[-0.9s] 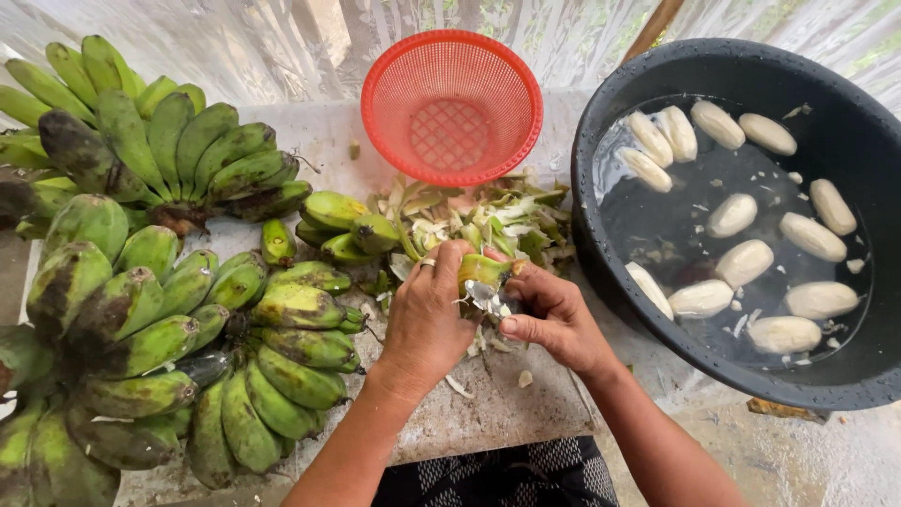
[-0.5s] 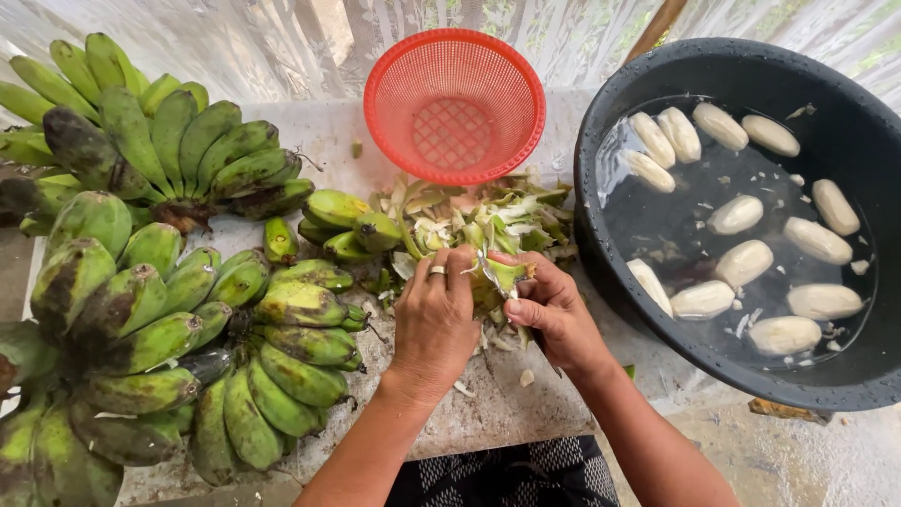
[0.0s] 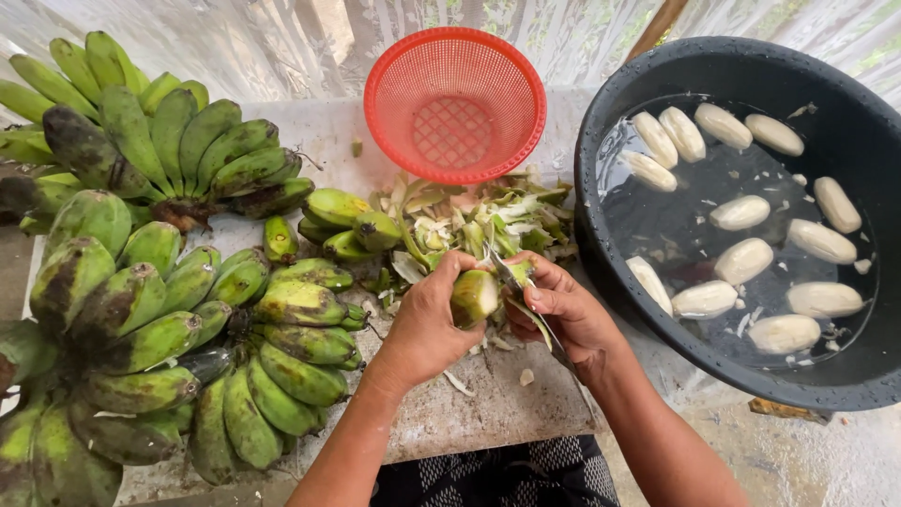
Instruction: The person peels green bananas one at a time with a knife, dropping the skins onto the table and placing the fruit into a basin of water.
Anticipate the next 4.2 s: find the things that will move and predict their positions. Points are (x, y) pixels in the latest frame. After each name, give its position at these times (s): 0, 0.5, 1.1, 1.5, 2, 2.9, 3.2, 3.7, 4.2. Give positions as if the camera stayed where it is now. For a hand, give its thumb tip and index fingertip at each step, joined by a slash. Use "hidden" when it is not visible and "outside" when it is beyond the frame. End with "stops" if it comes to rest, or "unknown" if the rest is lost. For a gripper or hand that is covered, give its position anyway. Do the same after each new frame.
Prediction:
green banana: (473, 297) (377, 258) (384, 271) (398, 266) (424, 257) (443, 264) (448, 270) (430, 284) (443, 264)
kitchen knife: (535, 313) (537, 284) (524, 273) (526, 272) (492, 277) (481, 287) (500, 301) (538, 280) (493, 313)
left hand: (484, 326)/(474, 273) (409, 260)/(398, 236) (385, 274)/(382, 240) (393, 274)/(391, 241) (414, 265)/(427, 246) (431, 279)/(449, 252) (447, 288)/(442, 245) (405, 269)/(441, 244) (418, 255)/(438, 238)
right hand: (532, 293)/(511, 270) (528, 252)/(513, 222) (515, 262)/(513, 194) (490, 277)/(499, 204) (479, 297)/(480, 230) (474, 306)/(480, 241) (498, 278)/(492, 255) (524, 251)/(531, 191) (481, 332)/(479, 256)

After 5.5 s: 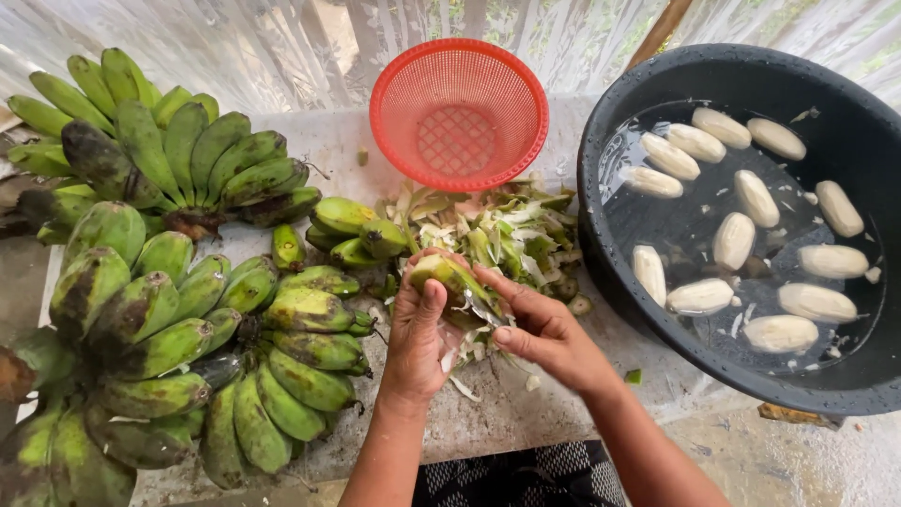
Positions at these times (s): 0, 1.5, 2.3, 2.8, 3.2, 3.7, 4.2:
green banana: (450, 286) (443, 280) (449, 289) (402, 276) (435, 273) (443, 278) (451, 279)
kitchen knife: (498, 314) (500, 324) (506, 336) (536, 296) (479, 324) (482, 329) (507, 314)
left hand: (428, 284)/(441, 255) (446, 287)/(450, 256) (464, 303)/(446, 269) (365, 281)/(376, 247) (408, 260)/(429, 240) (412, 262)/(441, 244) (421, 261)/(453, 244)
right hand: (497, 337)/(484, 270) (490, 320)/(476, 281) (508, 292)/(489, 274) (536, 264)/(529, 227) (471, 347)/(478, 267) (472, 354)/(470, 281) (494, 334)/(488, 264)

